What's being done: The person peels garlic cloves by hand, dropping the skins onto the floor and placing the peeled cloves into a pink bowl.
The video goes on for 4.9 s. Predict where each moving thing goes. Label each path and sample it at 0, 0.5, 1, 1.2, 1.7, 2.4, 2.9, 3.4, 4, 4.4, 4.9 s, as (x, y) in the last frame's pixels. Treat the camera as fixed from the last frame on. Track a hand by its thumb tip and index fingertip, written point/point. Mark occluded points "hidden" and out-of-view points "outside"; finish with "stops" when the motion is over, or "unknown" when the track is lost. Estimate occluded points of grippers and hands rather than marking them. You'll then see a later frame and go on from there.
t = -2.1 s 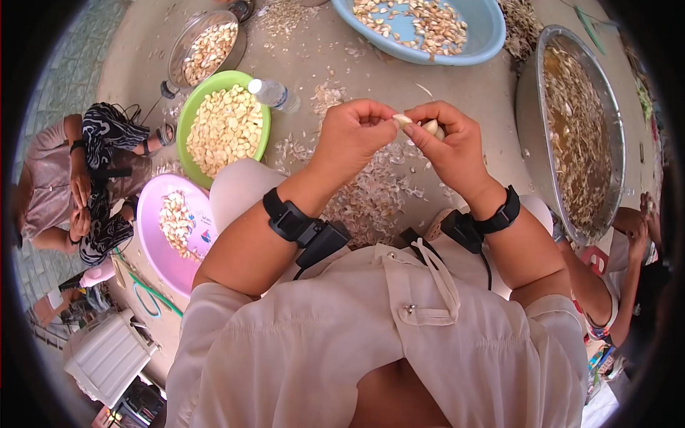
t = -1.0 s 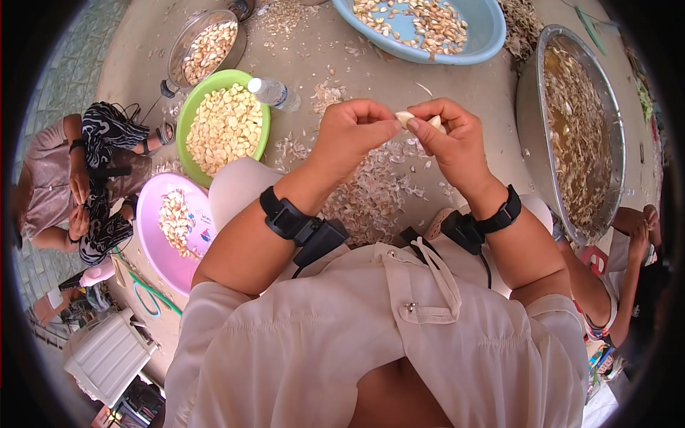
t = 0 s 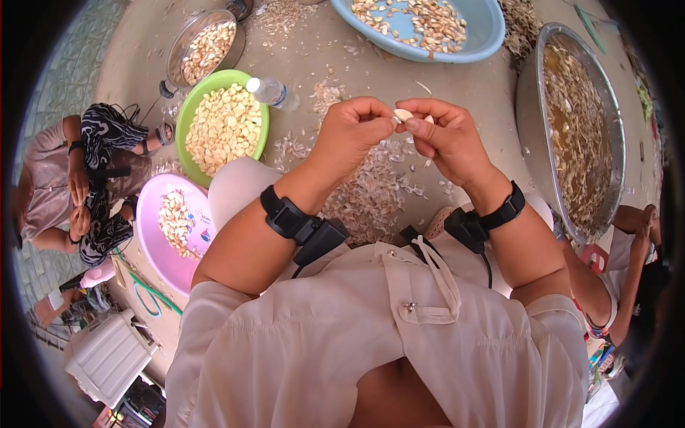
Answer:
garlic clove: (402, 114) (406, 115) (409, 118) (407, 120) (404, 129) (403, 126) (407, 121) (393, 136) (331, 247) (356, 256) (322, 279)
handful of peeled garlic cloves: (428, 121) (422, 130) (432, 123) (433, 127) (429, 127) (426, 123) (427, 118) (416, 131) (351, 250) (382, 269) (348, 304)
left hand: (395, 125)/(396, 120) (383, 116)/(384, 116) (397, 126)/(396, 118) (396, 129)/(394, 122) (392, 138)/(392, 135) (387, 134)/(390, 133) (381, 122)/(381, 125) (381, 134)/(382, 133) (327, 178)/(333, 166) (339, 262)/(344, 244) (313, 284)/(322, 269)
right hand: (413, 119)/(401, 109) (416, 119)/(400, 107) (416, 128)/(402, 108) (415, 131)/(402, 112) (410, 134)/(399, 127) (412, 133)/(398, 121) (416, 127)/(403, 110) (399, 141)/(389, 127) (341, 251)/(329, 236) (360, 262)/(346, 237) (321, 298)/(312, 251)

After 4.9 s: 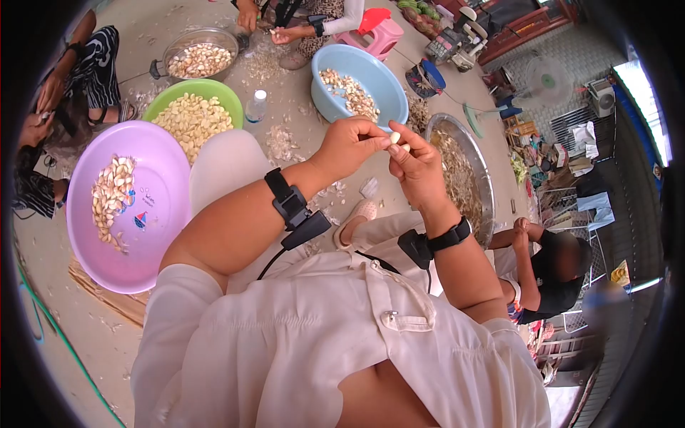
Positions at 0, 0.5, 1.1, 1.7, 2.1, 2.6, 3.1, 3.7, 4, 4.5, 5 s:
garlic clove: (394, 137) (389, 135) (390, 137) (370, 135) (354, 143) (224, 92) hidden hidden hidden hidden hidden
handful of peeled garlic cloves: (405, 149) (397, 145) (392, 151) (371, 150) (355, 150) (224, 96) hidden hidden hidden hidden hidden
left hand: (387, 142)/(385, 142) (370, 124)/(370, 127) (356, 148)/(355, 148) (355, 131)/(367, 139) (346, 122)/(360, 128) (231, 64)/(235, 69) (130, 110)/(134, 104) (118, 170)/(112, 174) (135, 163)/(119, 159) (130, 169)/(122, 166) (136, 144)/(146, 142)
right hand: (393, 147)/(390, 126) (393, 143)/(384, 120) (400, 132)/(392, 125) (366, 133)/(362, 128) (372, 137)/(368, 129) (385, 163)/(383, 156) (389, 174)/(386, 169) (379, 173)/(375, 170) (374, 172)/(370, 169) (369, 171)/(365, 168) (381, 178)/(377, 174)

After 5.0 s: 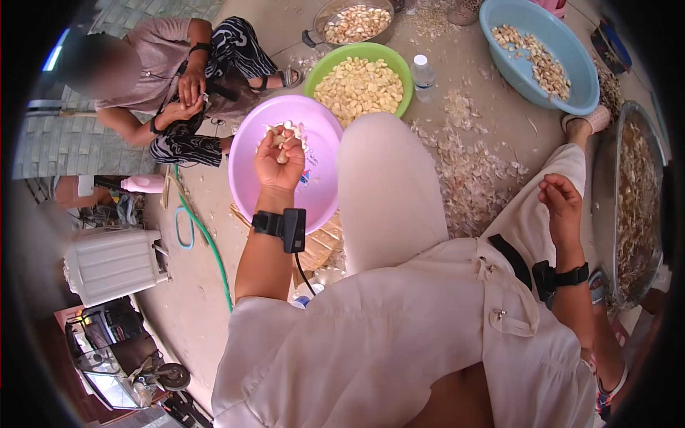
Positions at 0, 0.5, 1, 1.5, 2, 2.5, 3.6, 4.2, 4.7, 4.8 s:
garlic clove: hidden (567, 240) (594, 202) (555, 128) (567, 144) (566, 147) (581, 123) (577, 135) (585, 134) (584, 136)
garlic clove: hidden (556, 235) (573, 207) (529, 112) (544, 131) (541, 132) (558, 109) (556, 115) (555, 116) (556, 121)
garlic clove: hidden hidden (559, 209) hidden hidden hidden hidden hidden (552, 140) hidden
left hand: (270, 131)/(279, 128) (567, 249)/(565, 242) (590, 196)/(585, 209) (545, 124)/(545, 121) (557, 145)/(556, 144) (557, 149)/(553, 152) (580, 125)/(576, 122) (571, 129)/(570, 130) (573, 129)/(570, 132) (573, 136)/(570, 136)
right hand: (550, 186)/(547, 178) (580, 266)/(587, 225) (600, 206)/(596, 192) (558, 133)/(557, 119) (575, 145)/(571, 133) (575, 151)/(568, 136) (584, 131)/(579, 115) (581, 140)/(577, 124) (589, 143)/(590, 128) (587, 146)/(589, 133)

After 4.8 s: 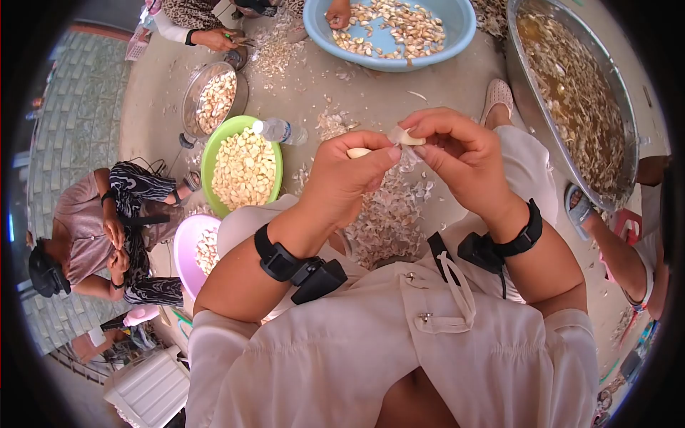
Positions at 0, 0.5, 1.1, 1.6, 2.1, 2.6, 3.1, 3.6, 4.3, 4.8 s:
garlic clove: (411, 138) (409, 152) (404, 151) (398, 149) (398, 136) (412, 154) (408, 169) (411, 159) (414, 151) (399, 161)
garlic clove: (359, 153) (369, 161) (367, 165) (364, 174) (372, 198) (366, 196) (378, 171) (380, 160) (388, 150) (389, 141)
garlic clove: hidden hidden hidden hidden hidden hidden hidden (355, 168) (341, 163) (343, 158)
left hand: (393, 151)/(392, 151) (393, 164)/(393, 165) (393, 167)/(399, 164) (386, 176)/(393, 170) (398, 202)/(398, 197) (389, 206)/(381, 202) (396, 185)/(384, 124) (388, 176)/(378, 162) (374, 163)/(374, 161) (373, 158)/(376, 153)
right hand: (421, 150)/(414, 131) (419, 163)/(414, 147) (412, 151)/(397, 141) (411, 142)/(390, 134) (413, 137)/(398, 123) (416, 139)/(405, 126) (379, 182)/(374, 171) (385, 160)/(381, 151) (391, 161)/(391, 143) (396, 147)/(379, 130)

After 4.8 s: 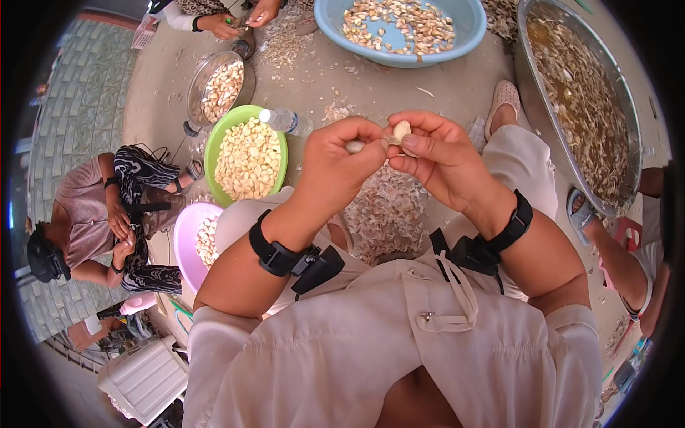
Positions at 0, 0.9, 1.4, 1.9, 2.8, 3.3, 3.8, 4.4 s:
garlic clove: (411, 151) (426, 144) (428, 145) (425, 146) (419, 149) (421, 148) (422, 148) (412, 150)
garlic clove: (401, 131) (401, 140) (401, 143) (398, 142) (394, 144) (394, 152) (395, 142) (394, 133)
right hand: (409, 137)/(392, 120) (405, 150)/(393, 133) (404, 148)/(393, 132) (402, 152)/(387, 132) (400, 154)/(385, 135) (404, 158)/(388, 142) (402, 154)/(386, 133) (414, 129)/(389, 118)

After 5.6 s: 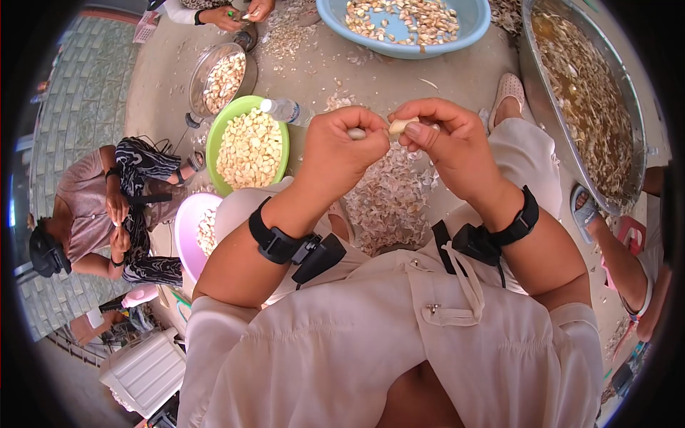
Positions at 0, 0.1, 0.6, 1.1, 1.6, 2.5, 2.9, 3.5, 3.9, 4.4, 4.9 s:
garlic clove: (433, 128) (432, 130) (424, 140) (422, 144) (419, 148) (420, 147) (418, 142) (410, 143) (421, 133) stops
garlic clove: (356, 134) (355, 134) (340, 129) (351, 134) (358, 141) (359, 138) (352, 134) (346, 134) (348, 151) (350, 172) (348, 173)
left hand: (385, 137)/(387, 134) (385, 136)/(387, 133) (372, 130)/(373, 128) (386, 139)/(386, 131) (388, 145)/(386, 145) (390, 145)/(391, 140) (389, 138)/(390, 133) (382, 135)/(381, 136) (384, 131)/(384, 131) (383, 129)/(384, 130) (380, 134)/(381, 131)
right hand: (410, 130)/(400, 117) (411, 124)/(400, 114) (417, 117)/(398, 103) (413, 120)/(395, 109) (408, 126)/(391, 121) (409, 123)/(391, 119) (416, 116)/(391, 108) (407, 124)/(388, 107) (401, 137)/(387, 115) (402, 135)/(388, 112) (405, 132)/(390, 112)

